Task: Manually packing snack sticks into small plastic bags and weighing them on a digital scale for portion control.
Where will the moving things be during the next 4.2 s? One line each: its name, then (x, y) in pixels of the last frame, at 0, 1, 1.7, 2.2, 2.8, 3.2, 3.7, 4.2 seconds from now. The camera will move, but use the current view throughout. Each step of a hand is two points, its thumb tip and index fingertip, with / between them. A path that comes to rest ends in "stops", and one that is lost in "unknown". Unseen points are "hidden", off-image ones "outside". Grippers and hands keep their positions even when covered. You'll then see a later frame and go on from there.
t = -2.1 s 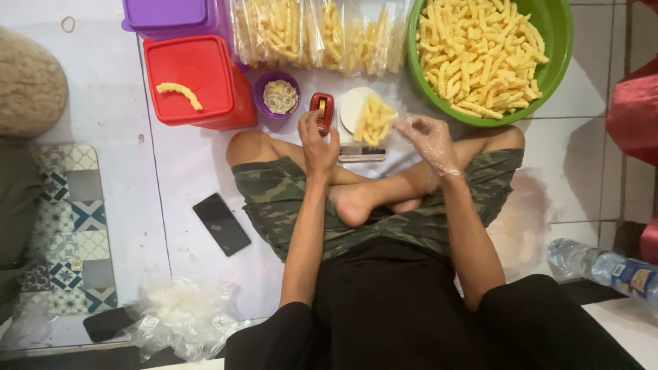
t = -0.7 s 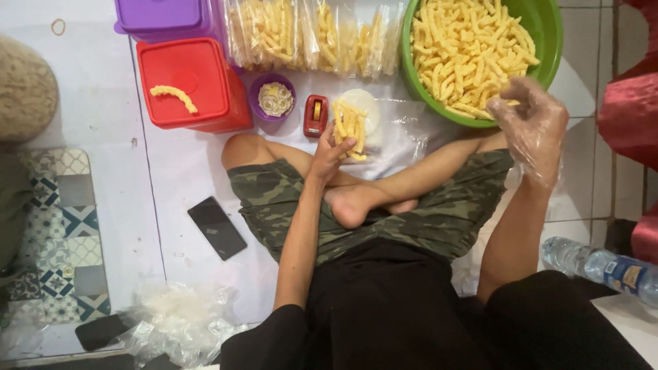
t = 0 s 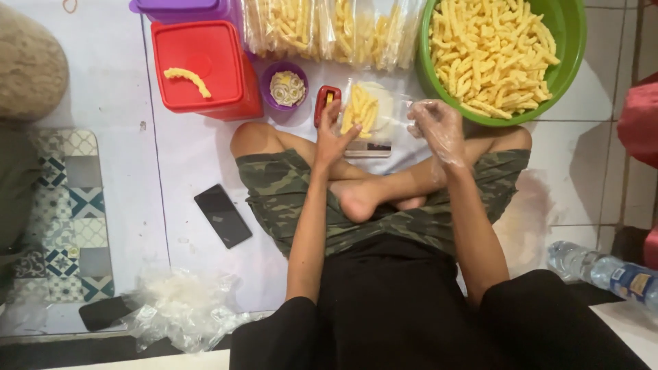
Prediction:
small clear bag of yellow snack sticks: (361, 110) (375, 103) (375, 103) (402, 134) (376, 139) (306, 128) (269, 161) (273, 152)
left hand: (362, 129)/(339, 101) (341, 124)/(330, 108) (341, 126)/(331, 110) (355, 123)/(346, 113) (350, 120)/(360, 114) (284, 126)/(295, 115) (240, 144)/(261, 155) (249, 140)/(265, 129)
right hand: (415, 108)/(415, 109) (428, 121)/(428, 128) (422, 124)/(425, 125) (414, 130)/(414, 124) (415, 165)/(416, 153) (412, 129)/(415, 121) (286, 86)/(277, 75) (275, 85)/(276, 75)

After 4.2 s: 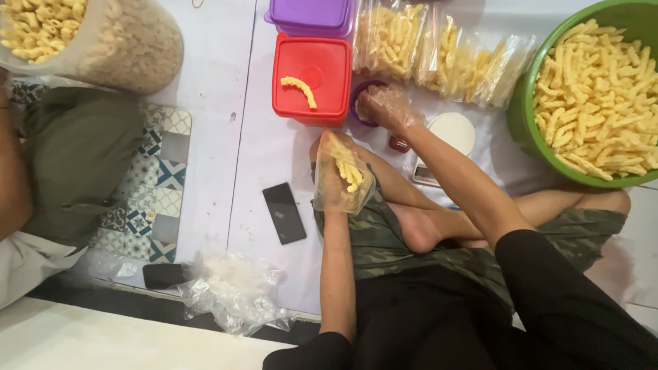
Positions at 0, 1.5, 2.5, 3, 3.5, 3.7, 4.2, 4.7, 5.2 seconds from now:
small clear bag of yellow snack sticks: (345, 170) (355, 154) (362, 157) (414, 141) (484, 211) (482, 220) (479, 217) (464, 220) (460, 215)
small round label: hidden (400, 149) hidden hidden (495, 228) (495, 239) hidden hidden hidden
left hand: (328, 155)/(345, 148) (328, 156)/(350, 144) (363, 164)/(352, 143) (425, 156)/(411, 133) (487, 202)/(481, 169) (482, 189)/(476, 180) (489, 192)/(481, 175) (464, 179)/(475, 166) (450, 187)/(467, 193)
right hand: (363, 108)/(366, 99) (405, 146)/(401, 137) (423, 188)/(403, 160) (480, 177)/(510, 130) (528, 190)/(528, 180) (531, 194)/(528, 186) (507, 196)/(513, 181) (521, 194)/(515, 176) (523, 209)/(520, 202)

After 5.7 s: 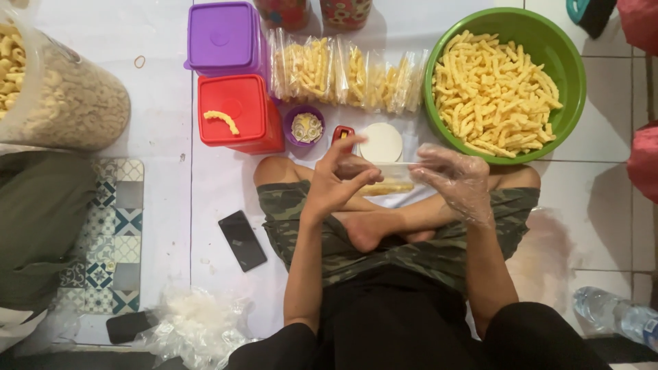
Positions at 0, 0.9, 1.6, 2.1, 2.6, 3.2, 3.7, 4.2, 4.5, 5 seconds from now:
small clear bag of yellow snack sticks: (387, 185) (403, 193) (399, 196) (399, 199) (400, 200) (392, 195) (398, 199) (398, 196) (398, 196) (397, 201)
left hand: (378, 174)/(365, 148) (399, 191)/(398, 166) (395, 192)/(397, 187) (396, 198)/(395, 191) (399, 194)/(398, 186) (397, 190)/(394, 177) (399, 197)/(395, 181) (396, 195)/(391, 171) (395, 191)/(390, 177) (392, 192)/(384, 159)
right hand: (411, 175)/(419, 159) (416, 183)/(416, 180) (418, 179)/(403, 181) (413, 194)/(412, 192) (410, 192)/(407, 187) (407, 192)/(402, 190) (410, 184)/(408, 185) (406, 181)/(402, 179) (407, 176)/(405, 177) (405, 185)/(403, 182)

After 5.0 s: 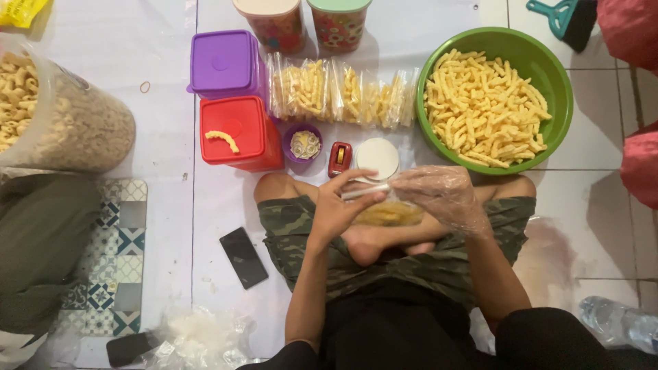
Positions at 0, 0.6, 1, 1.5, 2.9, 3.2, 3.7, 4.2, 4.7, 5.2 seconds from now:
small clear bag of yellow snack sticks: (390, 211) (385, 215) (386, 214) (386, 206) (376, 214) (369, 212) (363, 202) (358, 204) (370, 203) (366, 189)
small round label: hidden (389, 227) (395, 226) hidden (386, 224) (377, 221) (373, 215) (370, 211) (375, 203) hidden
left hand: (385, 202)/(377, 171) (382, 195)/(379, 181) (373, 194)/(372, 195) (377, 185)/(373, 177) (371, 195)/(373, 189) (359, 185)/(360, 180) (360, 185)/(361, 174) (355, 185)/(356, 180) (340, 185)/(345, 173) (335, 166)/(335, 169)
right hand: (397, 194)/(394, 191) (399, 195)/(400, 184) (402, 192)/(406, 184) (394, 188)/(400, 183) (378, 184)/(377, 185) (369, 184)/(362, 184) (361, 185)/(365, 176) (361, 185)/(363, 182) (365, 187)/(364, 181) (358, 176)/(340, 162)

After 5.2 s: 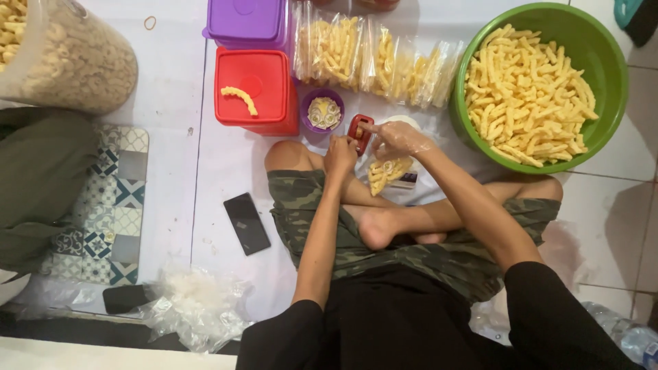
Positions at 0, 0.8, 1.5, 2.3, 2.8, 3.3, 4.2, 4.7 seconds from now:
small clear bag of yellow snack sticks: (388, 173) (383, 184) (381, 181) (382, 180) (385, 175) (386, 175) (392, 155) (399, 154)
left hand: (356, 141)/(355, 144) (353, 147)/(356, 148) (351, 148)/(353, 153) (349, 151)/(350, 155) (349, 147)/(352, 148) (347, 147)/(356, 150) (396, 154)/(393, 145) (404, 157)/(390, 148)
right hand: (382, 158)/(363, 139) (381, 154)/(365, 130) (372, 148)/(356, 138) (373, 150)/(373, 155) (383, 148)/(379, 151) (382, 147)/(377, 149) (399, 151)/(399, 143) (412, 159)/(406, 149)

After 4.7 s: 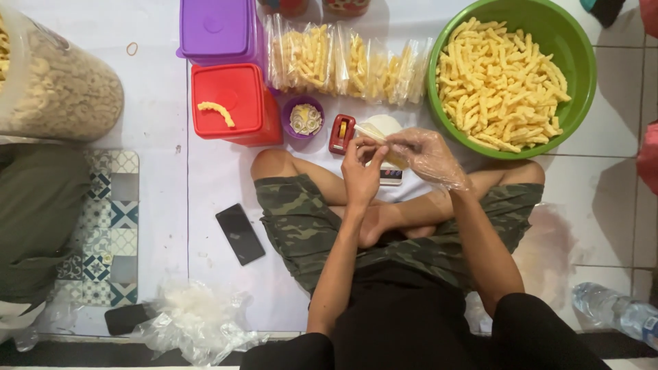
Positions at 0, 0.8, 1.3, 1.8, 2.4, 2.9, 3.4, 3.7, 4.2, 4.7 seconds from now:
small clear bag of yellow snack sticks: (382, 147) (385, 186) (411, 63) (389, 65) (410, 70) stops
red tape dispenser: (342, 134) (342, 134) (342, 134) (346, 132) (363, 135) stops
empty clear plastic bag: hidden hidden hidden hidden hidden hidden hidden hidden (537, 248) (578, 263)
left hand: (387, 149)/(373, 142) (389, 171)/(379, 166) (337, 161)/(330, 148) (348, 156)/(342, 150) (354, 161)/(339, 147) (358, 157)/(349, 144) (357, 154)/(350, 146) (355, 154)/(347, 146) (353, 153)/(348, 147) (412, 173)/(414, 163)
right hand: (394, 149)/(387, 141) (389, 173)/(390, 168) (426, 63)/(427, 66) (374, 70)/(376, 67) (519, 156)/(523, 147) (506, 254)/(526, 263) (518, 255)/(550, 252) (509, 258)/(549, 236) (541, 245)/(547, 249) (598, 274)/(598, 260)

